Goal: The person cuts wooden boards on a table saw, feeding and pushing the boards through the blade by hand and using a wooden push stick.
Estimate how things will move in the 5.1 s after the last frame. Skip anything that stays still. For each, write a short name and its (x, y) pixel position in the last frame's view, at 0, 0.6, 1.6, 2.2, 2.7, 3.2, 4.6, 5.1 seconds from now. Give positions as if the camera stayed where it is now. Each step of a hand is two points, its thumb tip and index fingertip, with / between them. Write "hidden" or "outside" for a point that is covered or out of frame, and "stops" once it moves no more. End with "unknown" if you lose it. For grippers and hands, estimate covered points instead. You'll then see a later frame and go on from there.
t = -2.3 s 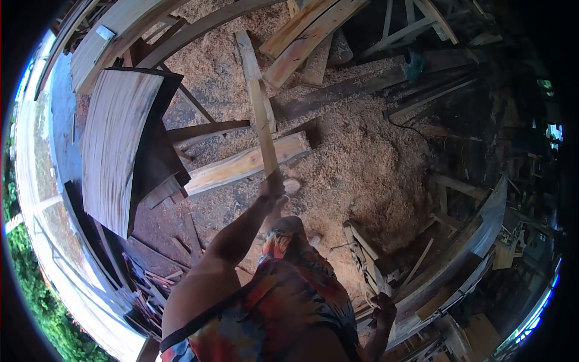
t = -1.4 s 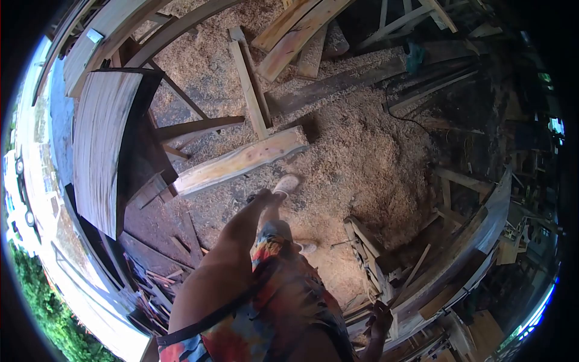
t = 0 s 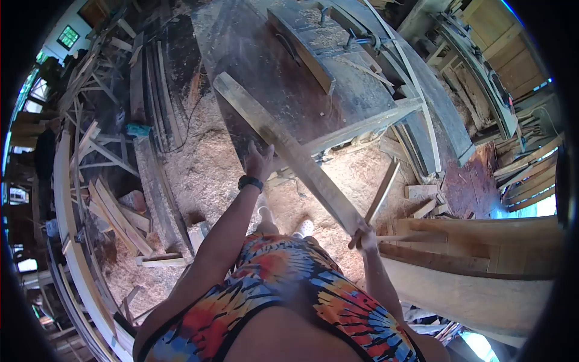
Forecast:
wooden push stick: (376, 201) (403, 243) (409, 207) (408, 192) (404, 176) (394, 161) (368, 124) (368, 121)
thick rough wooden board: (289, 152) (340, 160) (343, 134) (334, 120) (329, 109) (324, 99) (308, 74) (306, 72)
left hand: (273, 147)/(252, 142) (327, 141)/(315, 123) (326, 111)/(313, 96) (321, 101)/(307, 87) (314, 91)/(301, 79) (307, 79)/(295, 69) (301, 74)/(292, 66) (297, 70)/(290, 63)
right hand: (358, 220)/(354, 220) (384, 259)/(381, 253) (391, 217)/(385, 217) (387, 205)/(381, 207) (382, 193)/(377, 195) (374, 175)/(370, 177) (354, 127)/(347, 134) (353, 128)/(350, 134)

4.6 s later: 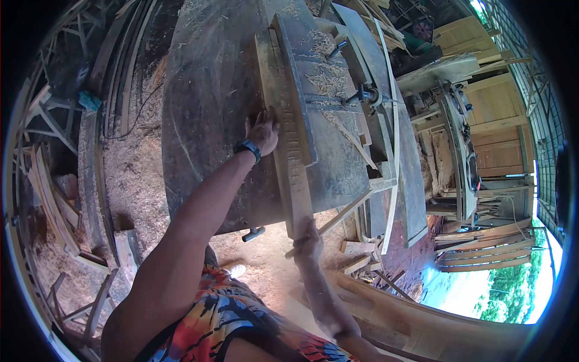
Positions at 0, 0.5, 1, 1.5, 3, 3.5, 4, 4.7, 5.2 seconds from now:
wooden push stick: (333, 222) (335, 225) (332, 207) (327, 191) (323, 143) (328, 146) (326, 206) (322, 203) (320, 187)
thick rough wooden board: (286, 132) (284, 130) (282, 112) (279, 107) (274, 83) (272, 80) (277, 95) (276, 89) (275, 76)
right hand: (315, 220)/(304, 224) (315, 232)/(308, 229) (313, 211)/(303, 211) (310, 193)/(300, 195) (298, 146)/(292, 149) (311, 178)/(314, 176) (344, 252)/(348, 223) (336, 239)/(335, 213) (333, 223)/(330, 195)

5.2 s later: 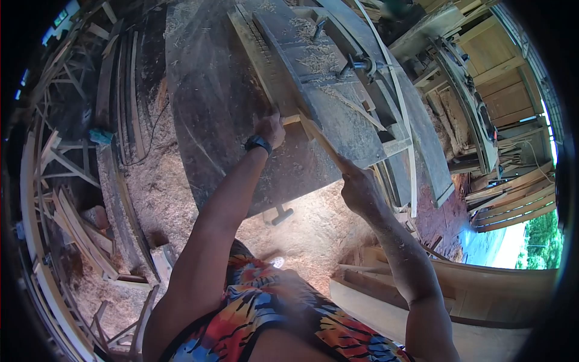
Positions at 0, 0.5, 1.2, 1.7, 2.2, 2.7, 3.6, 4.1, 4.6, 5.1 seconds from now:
wooden push stick: (329, 148) (321, 131) (312, 112) (306, 102) (301, 91) (295, 78) outside outside (253, 112) (173, 123)
thick rough wooden board: (264, 63) (259, 54) (255, 46) (253, 41) (249, 36) (245, 30) (209, 11) (210, 1) (189, 61) (177, 150)
narrow wooden board: hidden hidden hidden hidden hidden hidden outside outside (185, 46) (194, 114)
left hand: (282, 119)/(274, 108) (277, 108)/(270, 97) (271, 93)/(266, 86) (268, 86)/(262, 79) (266, 80)/(260, 73) (262, 72)/(256, 65) (204, 28)/(198, 27) (212, 30)/(204, 21) (199, 126)/(189, 104) (191, 231)/(186, 218)
right hand: (349, 179)/(341, 154) (341, 162)/(332, 137) (333, 138)/(324, 118) (327, 125)/(318, 106) (322, 114)/(314, 96) (315, 98)/(306, 82) outside (277, 10)/outside (246, 164)/(263, 165) (187, 154)/(204, 148)

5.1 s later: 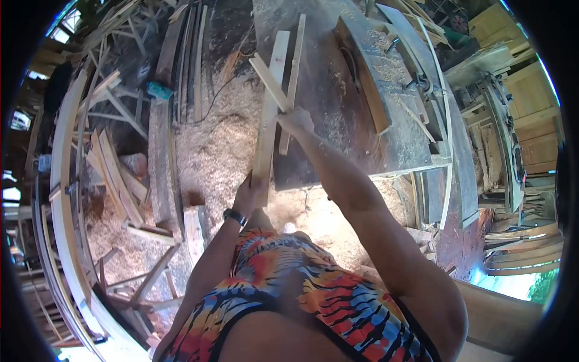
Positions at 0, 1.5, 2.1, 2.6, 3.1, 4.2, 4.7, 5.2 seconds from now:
wooden push stick: (272, 85) (224, 154) (281, 175) (257, 184) (263, 187) (277, 183) (275, 186) (271, 181)
thick rough wooden board: (270, 109) (205, 157) (178, 183) (163, 216) (172, 250) (145, 239) (148, 235) (148, 235)
narrow wooden board: (293, 83) (277, 109) (304, 101) (304, 101) (304, 101) (304, 101) (304, 101) (293, 105)
left hand: (263, 183)/(258, 172) (157, 172)/(165, 174) (135, 204)/(143, 202) (130, 235)/(134, 233) (153, 258)/(153, 261) (143, 252)/(146, 253) (156, 240)/(164, 244) (201, 242)/(204, 240)
right hand: (280, 114)/(292, 114) (233, 205)/(245, 192) (296, 200)/(313, 194) (271, 213)/(293, 205) (272, 213)/(295, 202) (291, 209)/(310, 194) (292, 208)/(309, 197) (288, 214)/(301, 202)

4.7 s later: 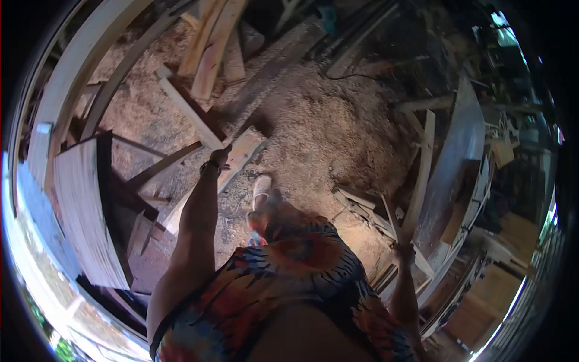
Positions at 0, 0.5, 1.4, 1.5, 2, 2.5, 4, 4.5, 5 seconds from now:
wooden push stick: (392, 220) (396, 216) (399, 279) (400, 288) (392, 310) (396, 306) (409, 296) (414, 287) (426, 284)
narrow wooden board: (422, 176) (420, 173) (388, 213) (387, 218) (396, 243) (398, 244) (402, 232) (404, 231) (417, 226)
left hand: (231, 144)/(226, 151) (279, 191)/(279, 189) (412, 252)/(404, 235) (417, 257)/(406, 241) (415, 277)/(419, 257) (420, 269)/(425, 256) (431, 262)/(435, 251) (436, 253)/(437, 245) (439, 243)/(443, 231)
right hand: (394, 245)/(406, 247) (388, 245)/(398, 244) (384, 301)/(389, 285) (385, 310)/(389, 294) (383, 315)/(386, 310) (386, 310)/(388, 305) (404, 303)/(400, 299) (406, 294)/(405, 289) (418, 285)/(414, 282)

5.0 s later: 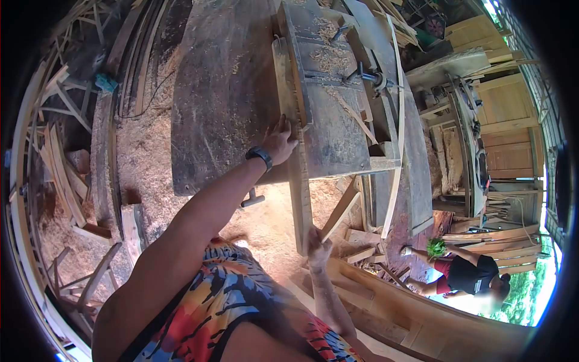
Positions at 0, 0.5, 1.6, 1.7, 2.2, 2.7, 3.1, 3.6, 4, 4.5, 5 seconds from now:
wooden push stick: (338, 211) (338, 187) (342, 161) (342, 158) (338, 138) (335, 125) (336, 122) (333, 111) stops
narrow wooden board: (293, 140) (291, 127) (288, 107) (287, 104) (285, 94) (286, 89) (286, 85) (283, 80) (285, 80) (280, 72) (279, 65)
left hand: (295, 141)/(286, 121) (294, 123)/(287, 110) (293, 138)/(285, 117) (292, 134)/(284, 113) (290, 118)/(282, 99) (290, 108)/(283, 92) (297, 134)/(285, 115) (295, 128)/(286, 111) (293, 134)/(295, 122) (293, 121)/(281, 103) (288, 110)/(281, 91)
right hand: (314, 229)/(310, 226) (312, 210)/(308, 209) (312, 179)/(306, 187) (314, 176)/(308, 183) (312, 159)/(307, 169) (314, 148)/(316, 158) (314, 146)/(316, 154) (319, 140)/(332, 141) (308, 143)/(317, 135) (311, 129)/(322, 123) (311, 112)/(325, 109)

